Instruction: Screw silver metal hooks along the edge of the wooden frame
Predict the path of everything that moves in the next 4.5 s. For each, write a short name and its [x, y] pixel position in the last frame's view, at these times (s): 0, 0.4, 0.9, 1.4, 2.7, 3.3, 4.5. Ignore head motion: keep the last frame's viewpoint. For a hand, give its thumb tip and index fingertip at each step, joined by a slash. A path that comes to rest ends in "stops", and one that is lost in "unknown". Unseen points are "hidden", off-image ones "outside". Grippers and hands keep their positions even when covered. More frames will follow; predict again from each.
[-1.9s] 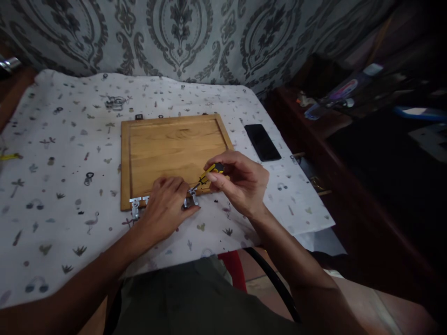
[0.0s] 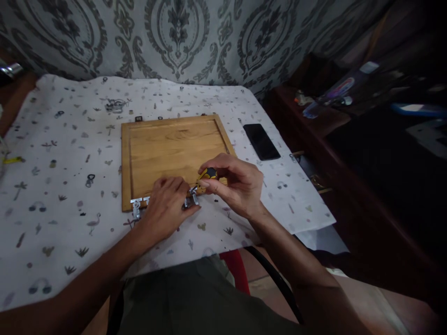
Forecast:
yellow and black screwdriver: [204, 177] [214, 176] [210, 175] [209, 176] [206, 177] [214, 180] [212, 184]
right hand: [198, 179]/[203, 170] [214, 174]/[217, 165] [206, 175]/[209, 165] [205, 178]/[207, 169] [199, 178]/[199, 168] [211, 182]/[212, 170] [215, 191]/[205, 175]

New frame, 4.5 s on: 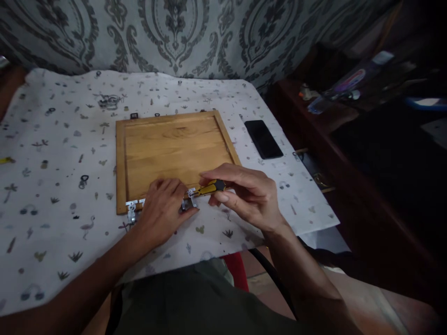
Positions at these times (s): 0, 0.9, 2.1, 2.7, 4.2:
yellow and black screwdriver: [208, 189] [210, 189] [209, 182] [209, 183] [215, 182]
right hand: [212, 198]/[201, 180] [206, 200]/[208, 185] [204, 190]/[206, 170] [203, 190]/[204, 179] [215, 183]/[217, 171]

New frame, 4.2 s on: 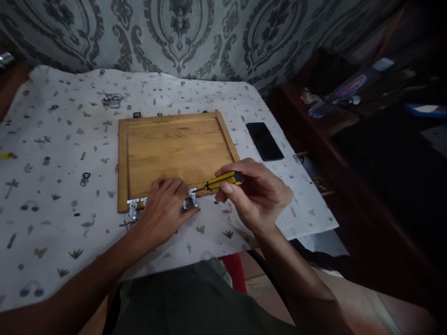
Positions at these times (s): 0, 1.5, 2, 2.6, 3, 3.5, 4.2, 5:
yellow and black screwdriver: [219, 181] [211, 191] [210, 187] [210, 189] [210, 189] [210, 188] [221, 186] [212, 188]
right hand: [219, 183]/[221, 171] [212, 204]/[207, 179] [208, 200]/[207, 177] [210, 201]/[208, 172] [206, 200]/[204, 182] [207, 197]/[205, 182] [225, 193]/[223, 171] [210, 199]/[209, 172]

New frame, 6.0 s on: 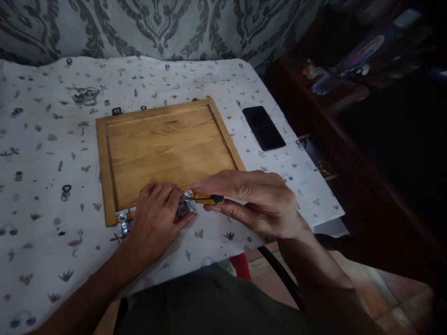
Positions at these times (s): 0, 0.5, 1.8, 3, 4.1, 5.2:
yellow and black screwdriver: [206, 199] [212, 194] [206, 200] [229, 182] [210, 198] [211, 184]
right hand: [213, 209]/[189, 193] [210, 204]/[206, 186] [203, 213]/[181, 199] [229, 186]/[231, 161] [206, 206]/[188, 191] [210, 186]/[207, 164]

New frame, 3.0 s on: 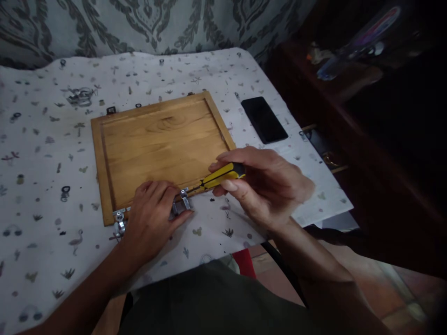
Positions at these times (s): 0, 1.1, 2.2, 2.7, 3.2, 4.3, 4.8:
yellow and black screwdriver: [217, 178] [195, 195] [199, 180] [189, 192] stops
right hand: [218, 182]/[217, 156] [194, 203]/[170, 188] [200, 183]/[193, 160] [184, 201]/[175, 185] [180, 195]/[184, 187] [180, 193]/[179, 184] [180, 191]/[181, 182]

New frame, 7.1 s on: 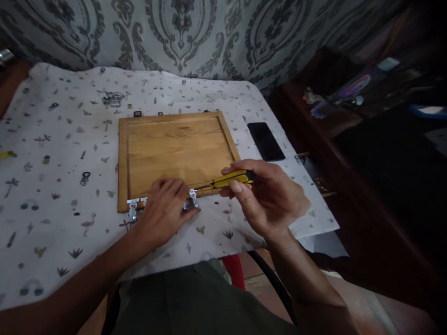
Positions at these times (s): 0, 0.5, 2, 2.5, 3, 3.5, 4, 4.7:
yellow and black screwdriver: [226, 181] [218, 182] [223, 189] [215, 190] [214, 191] [214, 189] [213, 193] [214, 193]
right hand: [227, 183]/[227, 165] [216, 186]/[214, 173] [222, 195]/[217, 182] [213, 200]/[211, 178] [208, 199]/[207, 186] [209, 202]/[214, 181] [212, 201]/[209, 184] [208, 202]/[209, 186]

